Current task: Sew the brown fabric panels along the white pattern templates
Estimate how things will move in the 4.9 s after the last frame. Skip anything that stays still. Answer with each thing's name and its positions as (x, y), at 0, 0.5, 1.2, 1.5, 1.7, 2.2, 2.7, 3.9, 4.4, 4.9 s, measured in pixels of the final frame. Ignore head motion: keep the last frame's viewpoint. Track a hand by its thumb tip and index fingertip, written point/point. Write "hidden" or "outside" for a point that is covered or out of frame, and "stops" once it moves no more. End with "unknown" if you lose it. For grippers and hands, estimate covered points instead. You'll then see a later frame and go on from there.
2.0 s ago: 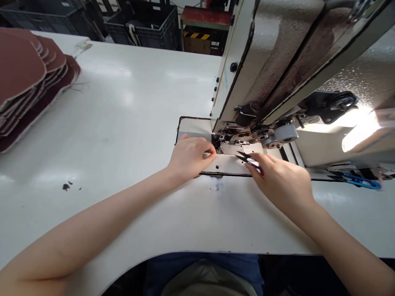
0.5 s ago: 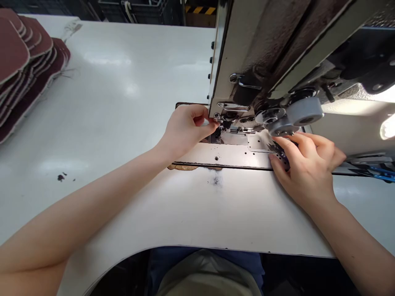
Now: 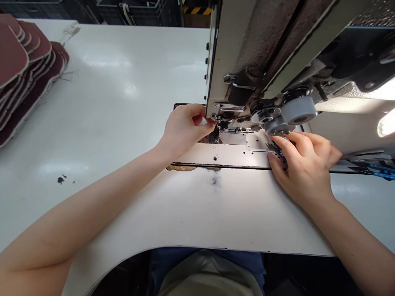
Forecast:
purple thread snips: (281, 156) (290, 159) stops
blue thread snips: (378, 170) (378, 170) (378, 170) (378, 170) (386, 171) (355, 189) (241, 155) hidden hidden (378, 182)
right hand: (272, 153)/(268, 139) (227, 148)/(220, 141) (230, 136)/(235, 146) (284, 157)/(279, 165) (366, 173)/(361, 171) (358, 187)/(344, 178) (240, 159)/(251, 161) unknown

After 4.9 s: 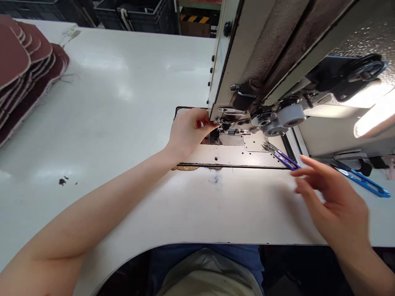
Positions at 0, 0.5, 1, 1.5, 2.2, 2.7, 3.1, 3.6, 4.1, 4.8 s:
right hand: (298, 174)/(299, 155) (216, 129)/(220, 131) (228, 157)/(232, 159) (229, 141)/(220, 133) (230, 145)/(220, 140) (230, 145)/(220, 142) (229, 146)/(220, 142) (229, 146)/(219, 143) (229, 146)/(219, 143) (227, 143)/(226, 141)

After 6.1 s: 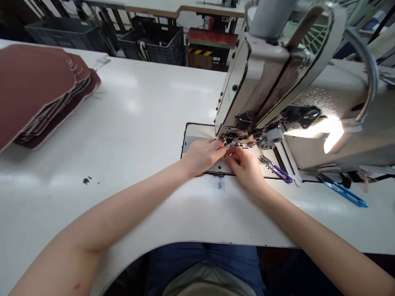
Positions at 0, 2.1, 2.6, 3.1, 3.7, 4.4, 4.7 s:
brown fabric panel: hidden outside outside (152, 284) (112, 258) (133, 240) (132, 248)
right hand: (227, 155)/(225, 157) outside outside outside (144, 207)/(140, 203) (170, 177)/(167, 163) (153, 184)/(165, 180)

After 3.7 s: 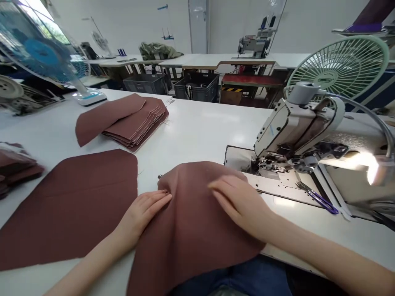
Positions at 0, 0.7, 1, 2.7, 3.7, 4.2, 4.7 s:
brown fabric panel: (191, 222) (194, 222) (193, 226) (228, 221) (247, 186) (247, 189) (248, 191)
white-backed brown panel with zipper: (74, 206) (74, 206) (74, 206) hidden (197, 205) (200, 199) (199, 198)
left hand: (157, 211)/(172, 198) (155, 246)/(179, 232) (145, 269)/(175, 253) unknown
right hand: (213, 194)/(206, 193) (222, 181)/(217, 172) (209, 185)/(213, 185) (242, 202)/(229, 193) (243, 224)/(236, 216) stops

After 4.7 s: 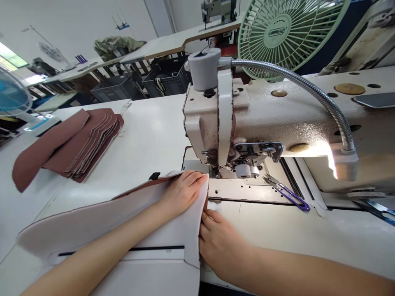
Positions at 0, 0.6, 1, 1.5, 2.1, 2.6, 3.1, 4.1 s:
brown fabric panel: (206, 206) (152, 180) (153, 179) (158, 171) (157, 175) (159, 170) (165, 157) (205, 259)
white-backed brown panel with zipper: (123, 247) (139, 242) (140, 242) (141, 240) (139, 242) (143, 233) (139, 224) (143, 206)
left hand: (196, 184)/(209, 177) (206, 179)/(216, 172) (207, 178)/(216, 172) (208, 176)/(215, 173) (209, 177)/(216, 175) (202, 187)/(213, 180) (194, 240)/(221, 205) (190, 230)/(220, 202)
right hand: (199, 250)/(194, 238) (214, 233)/(209, 229) (214, 230)/(209, 229) (212, 226)/(207, 227) (215, 234)/(208, 230) (212, 239)/(208, 230) (214, 233)/(210, 224) (215, 238)/(206, 225)

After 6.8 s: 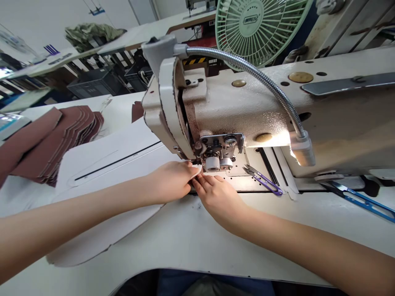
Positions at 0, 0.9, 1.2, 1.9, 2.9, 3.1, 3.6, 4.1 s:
brown fabric panel: (138, 112) (131, 113) (127, 114) (117, 115) (122, 120) (115, 128) (106, 179) (123, 183)
white-backed brown panel with zipper: (117, 173) (124, 180) (126, 177) (134, 167) (149, 163) (139, 179) (99, 275) (119, 245)
right hand: (202, 188)/(195, 181) (204, 184)/(197, 182) (212, 179)/(203, 178) (208, 178)/(200, 173) (202, 186)/(192, 184) (201, 190)/(187, 187) (185, 215)/(172, 215) (195, 215)/(193, 214)

